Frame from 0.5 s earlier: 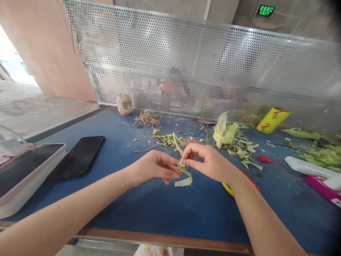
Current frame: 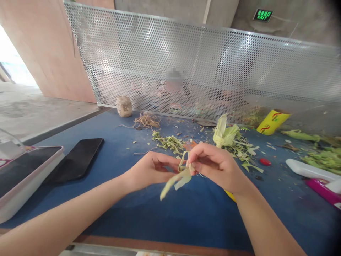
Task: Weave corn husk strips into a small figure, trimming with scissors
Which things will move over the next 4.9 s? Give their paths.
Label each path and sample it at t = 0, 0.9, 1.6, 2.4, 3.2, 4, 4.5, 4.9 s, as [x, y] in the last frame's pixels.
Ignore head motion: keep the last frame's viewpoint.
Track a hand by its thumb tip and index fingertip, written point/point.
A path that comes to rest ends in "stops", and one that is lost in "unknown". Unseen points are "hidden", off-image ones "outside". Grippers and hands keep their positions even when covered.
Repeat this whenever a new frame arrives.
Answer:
woven pale green corn husk strips: [184, 171] [181, 169] [183, 177] [182, 165] [180, 164] [178, 159] [184, 156] [187, 153]
left hand: [180, 179]/[187, 168] [179, 174]/[184, 166] [180, 181]/[186, 176] [177, 167]/[179, 166] [180, 173]/[179, 172] [178, 171]/[170, 152] [180, 170]/[171, 152] [181, 171]/[172, 154]
right hand: [193, 165]/[191, 167] [187, 165]/[186, 170] [186, 172]/[183, 179] [191, 166]/[175, 164] [178, 162]/[175, 148] [174, 165]/[170, 151] [179, 156]/[178, 145] [185, 152]/[184, 141]

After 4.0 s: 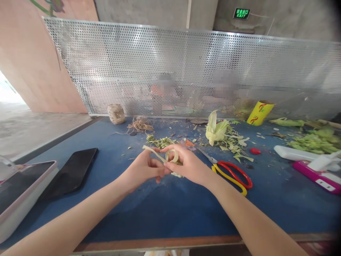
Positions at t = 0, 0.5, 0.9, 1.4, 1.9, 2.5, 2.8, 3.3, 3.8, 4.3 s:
woven pale green corn husk strips: [170, 159] [175, 156] [177, 153] [173, 155] [160, 156] [154, 146] [159, 154] [167, 155] [169, 151] [168, 157]
left hand: [171, 171]/[163, 154] [172, 169]/[164, 154] [173, 170]/[165, 155] [168, 161]/[169, 152] [158, 145]/[165, 146] [155, 146]/[162, 146] [155, 144]/[163, 147] [161, 154]/[167, 156] [159, 172]/[166, 145] [159, 159]/[166, 148]
right hand: [166, 166]/[162, 153] [170, 156]/[169, 146] [174, 152]/[174, 142] [170, 155]/[172, 150] [170, 155]/[165, 156] [183, 149]/[179, 158] [177, 161]/[174, 165] [174, 163]/[172, 166] [181, 150]/[173, 149] [178, 154]/[169, 155]

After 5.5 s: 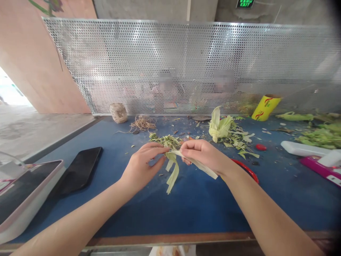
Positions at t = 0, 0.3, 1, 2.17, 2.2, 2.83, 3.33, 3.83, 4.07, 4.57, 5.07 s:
woven pale green corn husk strips: [172, 155] [170, 151] [167, 162] [165, 161] [165, 161] [165, 157] [169, 156] [172, 159] [171, 164] [167, 158] [166, 159]
left hand: [163, 157]/[170, 152] [163, 155]/[168, 152] [171, 158]/[172, 156] [168, 165]/[166, 143] [167, 164]/[167, 145] [168, 154]/[172, 151] [164, 165]/[172, 154] [169, 156]/[172, 160] [173, 165]/[175, 167] [169, 154]/[171, 160] [166, 152]/[167, 158]
right hand: [180, 152]/[181, 162] [178, 148]/[173, 148] [178, 155]/[171, 165] [173, 162]/[173, 162] [173, 162]/[173, 162] [172, 161]/[174, 164] [178, 150]/[177, 156] [182, 158]/[178, 161] [186, 151]/[180, 156] [174, 154]/[171, 146] [169, 164]/[163, 154]

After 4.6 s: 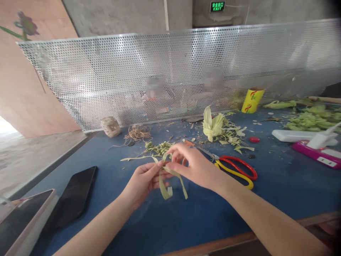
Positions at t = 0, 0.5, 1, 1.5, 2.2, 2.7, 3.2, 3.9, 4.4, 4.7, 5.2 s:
woven pale green corn husk strips: [165, 168] [164, 169] [163, 160] [166, 162] [167, 169] [166, 169] [166, 168] [168, 166] [168, 168] [169, 174] [171, 172]
left hand: [166, 163]/[170, 168] [163, 162]/[165, 167] [165, 166]/[162, 163] [168, 169]/[164, 164] [166, 168]/[161, 168] [165, 168]/[160, 169] [166, 168]/[163, 167] [168, 169]/[168, 166] [170, 172]/[167, 171] [171, 176]/[169, 175] [174, 178]/[176, 177]
right hand: [172, 163]/[168, 154] [168, 174]/[160, 164] [167, 163]/[164, 165] [171, 158]/[176, 168] [170, 196]/[176, 205] [170, 179]/[169, 176] [169, 176]/[167, 179] [168, 166]/[174, 167] [173, 165]/[169, 164] [174, 176]/[169, 176] [168, 171]/[178, 174]

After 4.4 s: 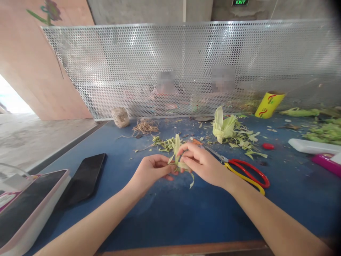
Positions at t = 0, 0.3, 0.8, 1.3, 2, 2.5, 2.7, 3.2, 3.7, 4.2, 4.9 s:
woven pale green corn husk strips: [177, 163] [177, 169] [180, 168] [181, 166] [178, 169] [177, 170] [176, 170] [176, 171] [177, 172] [177, 170] [175, 166]
left hand: [179, 168]/[175, 166] [180, 172]/[178, 170] [182, 174]/[184, 173] [183, 172]/[184, 177] [182, 167]/[185, 171] [180, 166]/[181, 173] [179, 167]/[180, 174] [180, 165]/[181, 174] [179, 169]/[179, 176] [179, 169]/[180, 175] [178, 167]/[179, 175]
right hand: [183, 160]/[179, 160] [183, 172]/[177, 171] [177, 166]/[186, 170] [176, 164]/[177, 161] [184, 168]/[169, 170] [183, 165]/[178, 168] [183, 169]/[174, 171] [184, 172]/[179, 179] [186, 172]/[182, 181] [178, 174]/[182, 179] [176, 172]/[177, 177]

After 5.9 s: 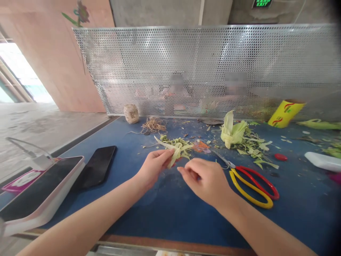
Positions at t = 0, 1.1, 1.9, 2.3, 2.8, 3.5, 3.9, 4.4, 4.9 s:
woven pale green corn husk strips: [177, 151] [175, 151] [180, 153] [186, 151] [185, 150] [178, 164] [184, 158] [180, 154] [177, 157]
left hand: [178, 151]/[177, 161] [175, 146]/[178, 151] [180, 153]/[175, 150] [182, 160]/[180, 165] [181, 156]/[182, 155] [177, 152]/[172, 160] [183, 162]/[180, 166] [177, 158]/[174, 162] [182, 160]/[181, 161]
right hand: [180, 169]/[186, 177] [185, 157]/[187, 169] [174, 160]/[173, 159] [180, 157]/[181, 157] [183, 155]/[181, 152] [175, 169]/[172, 178] [181, 161]/[179, 166] [183, 164]/[180, 152] [185, 161]/[180, 162]

